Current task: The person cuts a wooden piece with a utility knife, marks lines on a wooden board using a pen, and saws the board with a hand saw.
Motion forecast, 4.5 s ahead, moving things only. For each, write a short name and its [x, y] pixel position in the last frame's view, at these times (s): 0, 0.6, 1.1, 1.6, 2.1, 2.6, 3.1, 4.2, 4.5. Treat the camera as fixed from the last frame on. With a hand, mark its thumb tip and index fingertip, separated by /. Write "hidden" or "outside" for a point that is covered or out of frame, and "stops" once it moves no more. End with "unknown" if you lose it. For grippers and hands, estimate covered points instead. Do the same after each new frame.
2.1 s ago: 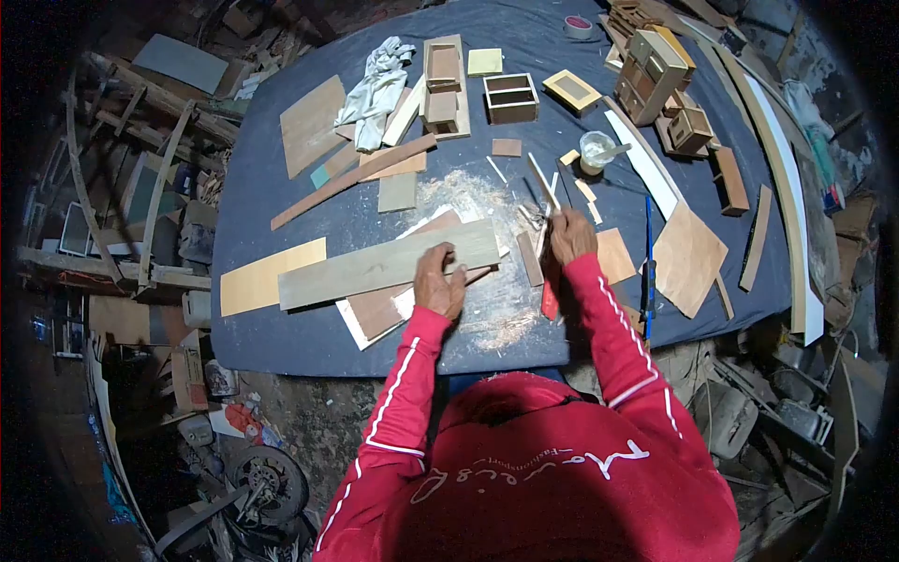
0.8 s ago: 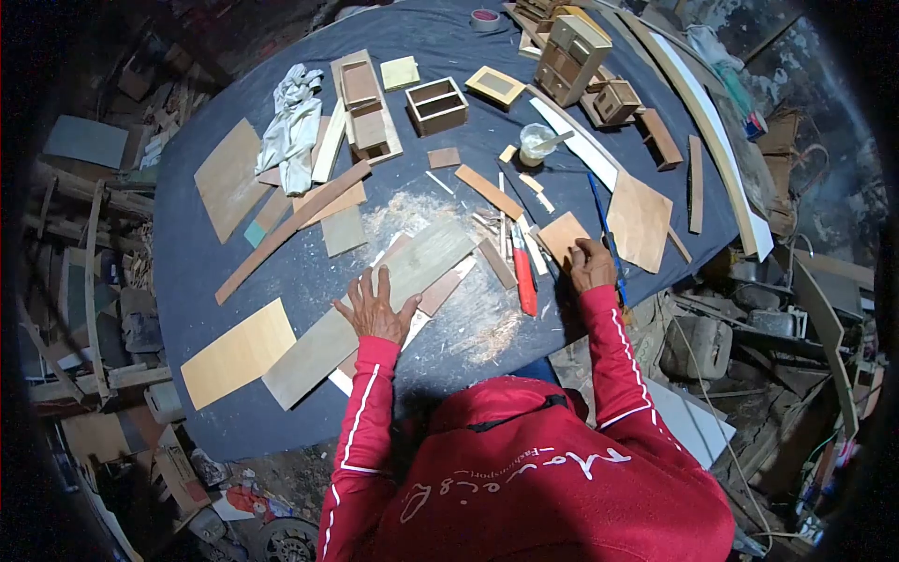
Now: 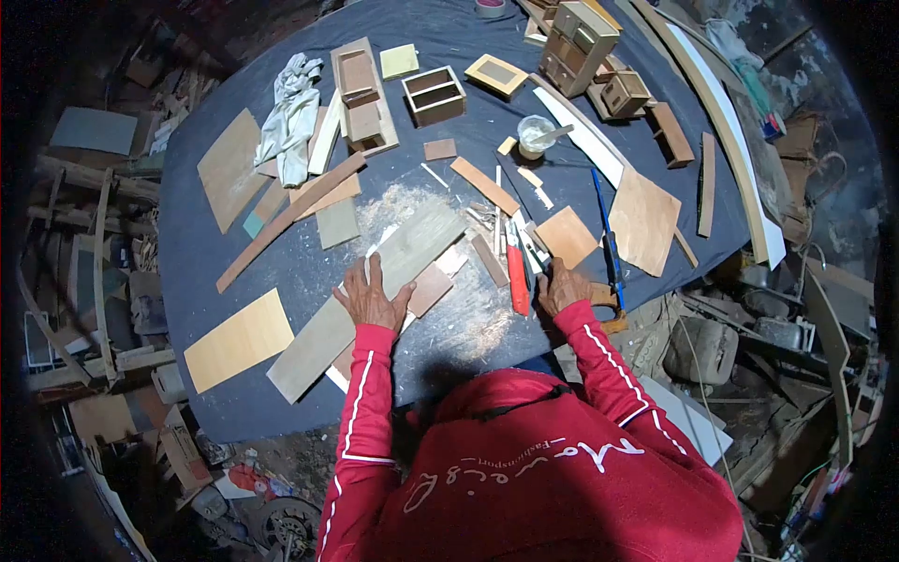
small grey square wood panel: [337, 222] [337, 222] [339, 222] [327, 214] [395, 247] [403, 253] stops
black pen: [542, 263] [528, 248] [538, 253] [514, 235] [493, 239] [463, 216] [470, 222] stops
red utility knife: [517, 274] [517, 274] [517, 274] [510, 249] [510, 246] hidden hidden hidden hidden
left hand: [412, 287]/[374, 256] [410, 288]/[372, 258] [344, 225]/[308, 212] [333, 221]/[311, 218] [417, 263]/[366, 229] [418, 284]/[388, 231] [427, 282]/[395, 231] [425, 281]/[394, 236] [422, 284]/[391, 240]
right hand: [544, 278]/[556, 275] [533, 269]/[545, 266] [537, 279]/[540, 287] [520, 259]/[513, 257] [496, 263]/[491, 265] [461, 228]/[470, 216] [462, 241]/[472, 234] [468, 238]/[466, 228] [467, 238]/[467, 228]

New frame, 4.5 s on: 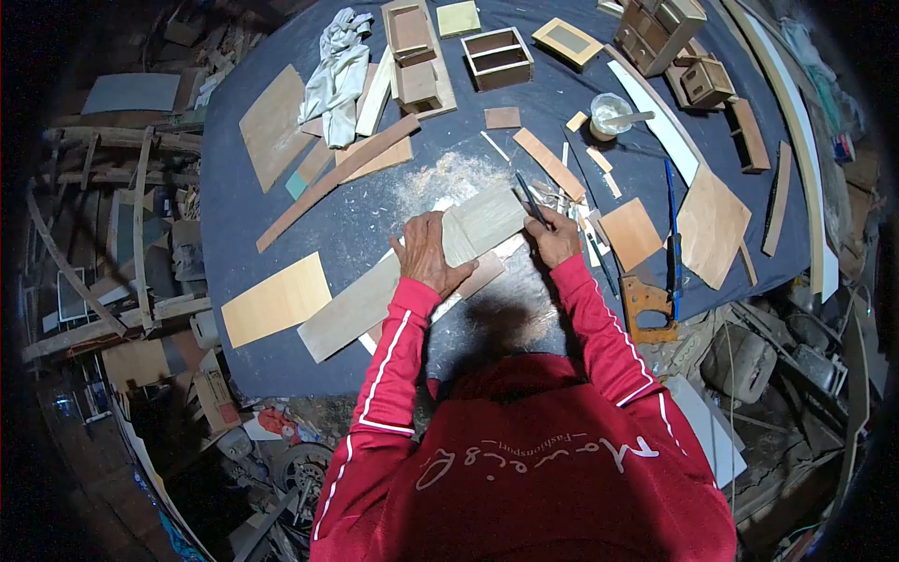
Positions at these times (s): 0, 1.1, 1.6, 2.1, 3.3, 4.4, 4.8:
black pen: [534, 202] [533, 201] [533, 201] [534, 202] [557, 223] [479, 224] [503, 252]
right hand: [525, 221]/[526, 209] [527, 222]/[527, 210] [527, 221]/[527, 207] [529, 220]/[530, 209] [543, 219]/[535, 215] [464, 223]/[461, 218] [492, 256]/[489, 248]

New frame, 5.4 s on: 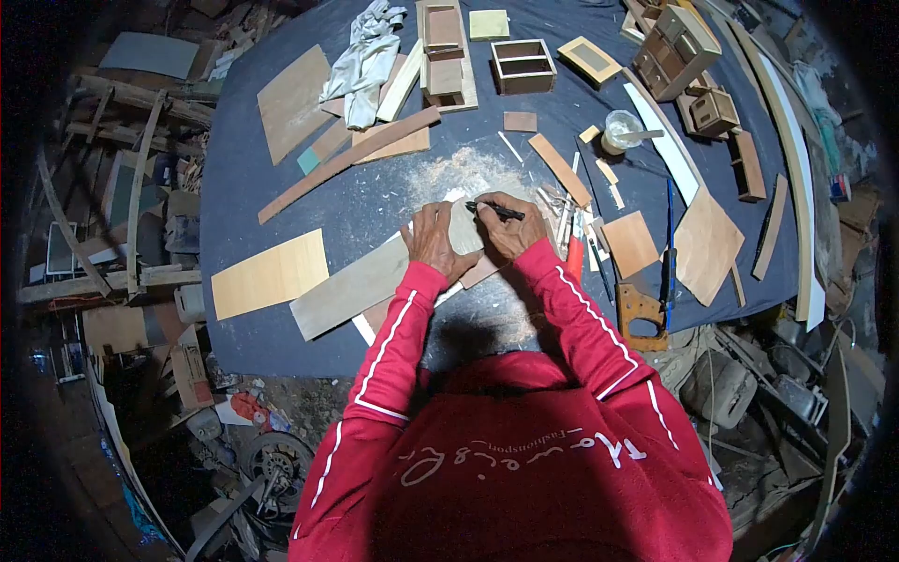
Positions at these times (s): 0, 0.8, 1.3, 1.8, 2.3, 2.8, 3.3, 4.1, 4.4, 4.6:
black pen: [496, 211] [524, 250] [603, 285] [630, 243] [605, 235] [607, 215] [531, 192] [518, 194] [526, 198] [527, 200]
small grey-brown wood piece: hidden [600, 234] [600, 234] [600, 234] [600, 234] [599, 219] [520, 198] [513, 205] stops
right hand: [485, 206]/[480, 204] [506, 257]/[515, 261] [598, 286]/[602, 287] [619, 257]/[641, 250] [615, 254]/[610, 214] [589, 240]/[601, 205] [526, 222]/[532, 176] [516, 227]/[512, 180] [510, 221]/[536, 192] [508, 221]/[539, 196]

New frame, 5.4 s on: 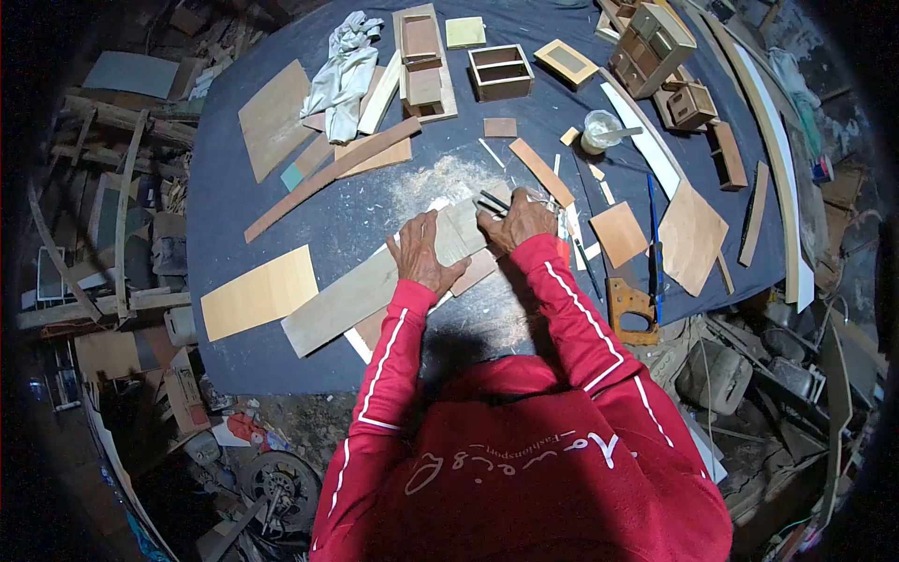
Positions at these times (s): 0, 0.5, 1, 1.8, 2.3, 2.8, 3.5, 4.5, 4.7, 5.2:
small grey square wood panel: [448, 237] [418, 231] [418, 193] [411, 202] stops
black pen: [496, 201] [573, 203] [532, 208] [564, 220] [566, 215] [570, 251] [579, 253] [624, 274] [575, 263] [540, 260]
red utility knife: [563, 276] [563, 276] hidden hidden hidden [563, 252] [558, 270] [560, 272] [560, 272] [564, 253]
small grey-brown wood piece: [493, 205] [569, 203] stops
left hand: [466, 264]/[432, 212] [440, 253]/[404, 205] [438, 209]/[403, 170] [427, 284]/[410, 236] [433, 278]/[417, 224] [444, 276]/[418, 222] [442, 280]/[431, 234] [446, 276]/[428, 231] stops
right hand: [485, 215]/[518, 203] [557, 213]/[590, 201] [518, 213]/[529, 220] [532, 232]/[533, 218] [536, 224]/[541, 223] [555, 259]/[561, 257] [560, 263]/[560, 266] [610, 276]/[613, 279] [564, 274]/[575, 273] [534, 273]/[558, 256]

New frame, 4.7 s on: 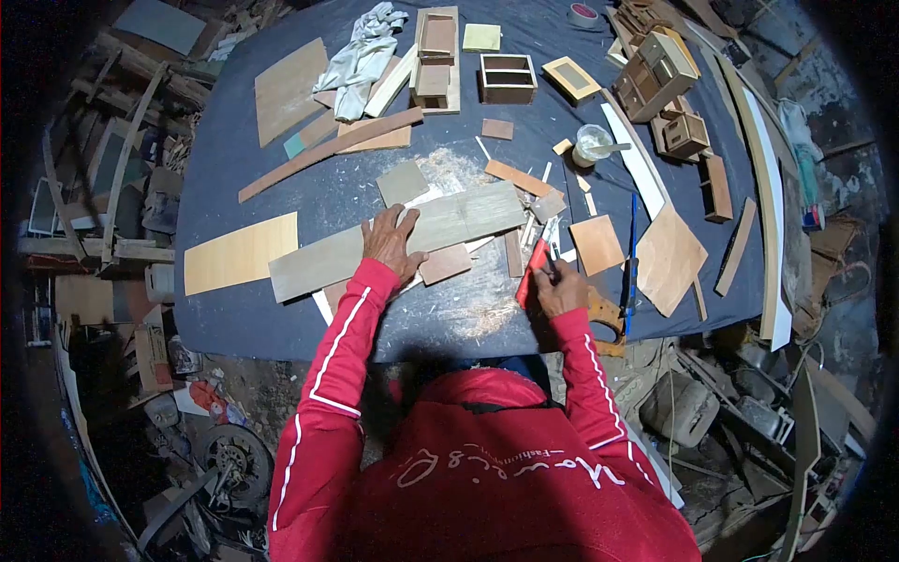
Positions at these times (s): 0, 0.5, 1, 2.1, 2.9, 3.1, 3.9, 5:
small grey square wood panel: [402, 184] [402, 184] [404, 180] [409, 180] [408, 180] [409, 179] [445, 219] [449, 220]
black pen: [549, 263] [516, 257] [540, 262] [516, 257] [538, 200] [528, 207] [530, 212] [617, 256]
red utility knife: [532, 270] [540, 254] [538, 255] [539, 253] [539, 271] stops
left hand: [423, 258]/[414, 213] [424, 256]/[409, 208] [406, 202]/[386, 163] [420, 199]/[407, 174] [413, 197]/[395, 162] [416, 198]/[400, 158] [451, 248]/[441, 191] [456, 249]/[443, 193]
right hand: [537, 272]/[548, 273] [509, 268]/[534, 256] [528, 271]/[534, 271] [508, 272]/[533, 259] [528, 206]/[541, 204] [520, 215]/[533, 212] [521, 218]/[529, 216] [608, 260]/[614, 261]

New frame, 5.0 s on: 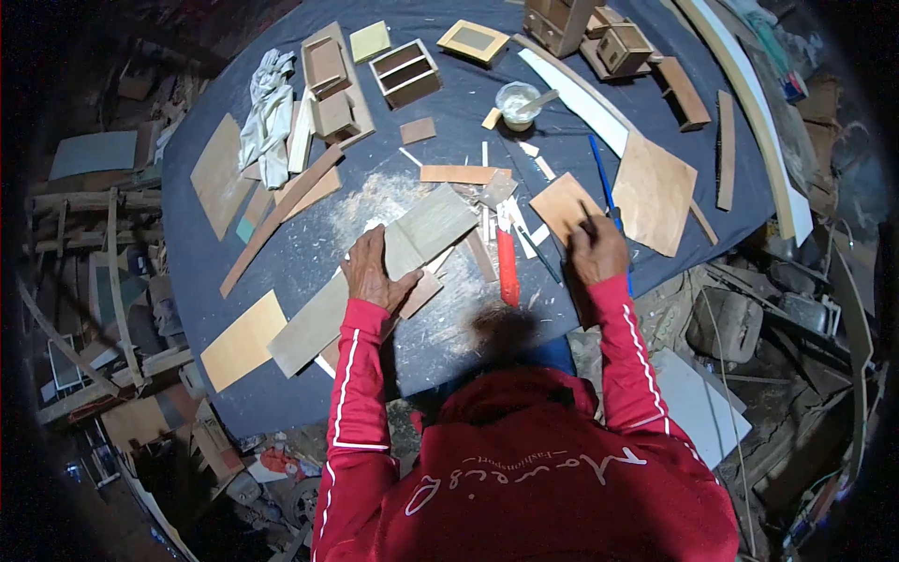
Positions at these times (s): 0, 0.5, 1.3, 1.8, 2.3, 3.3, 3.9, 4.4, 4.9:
small grey square wood panel: [399, 251] [365, 254] [337, 235] stops
black pen: [589, 219] [630, 249] [532, 324] [479, 321] [478, 321] [471, 305] [466, 297] stops
blue hacksaw: [612, 208] [622, 227] [492, 267] [441, 278] [440, 279] [429, 267] [424, 259] stops
left hand: [417, 276]/[382, 228] [383, 276]/[344, 234] [353, 240]/[320, 222] [398, 260]/[381, 234] [396, 261]/[392, 235] stops
right hand: [579, 228]/[587, 225] [631, 262]/[639, 258] [524, 329]/[524, 324] [479, 328]/[485, 327] [476, 329]/[482, 327] [464, 312]/[474, 314] [460, 305]/[470, 307] stops

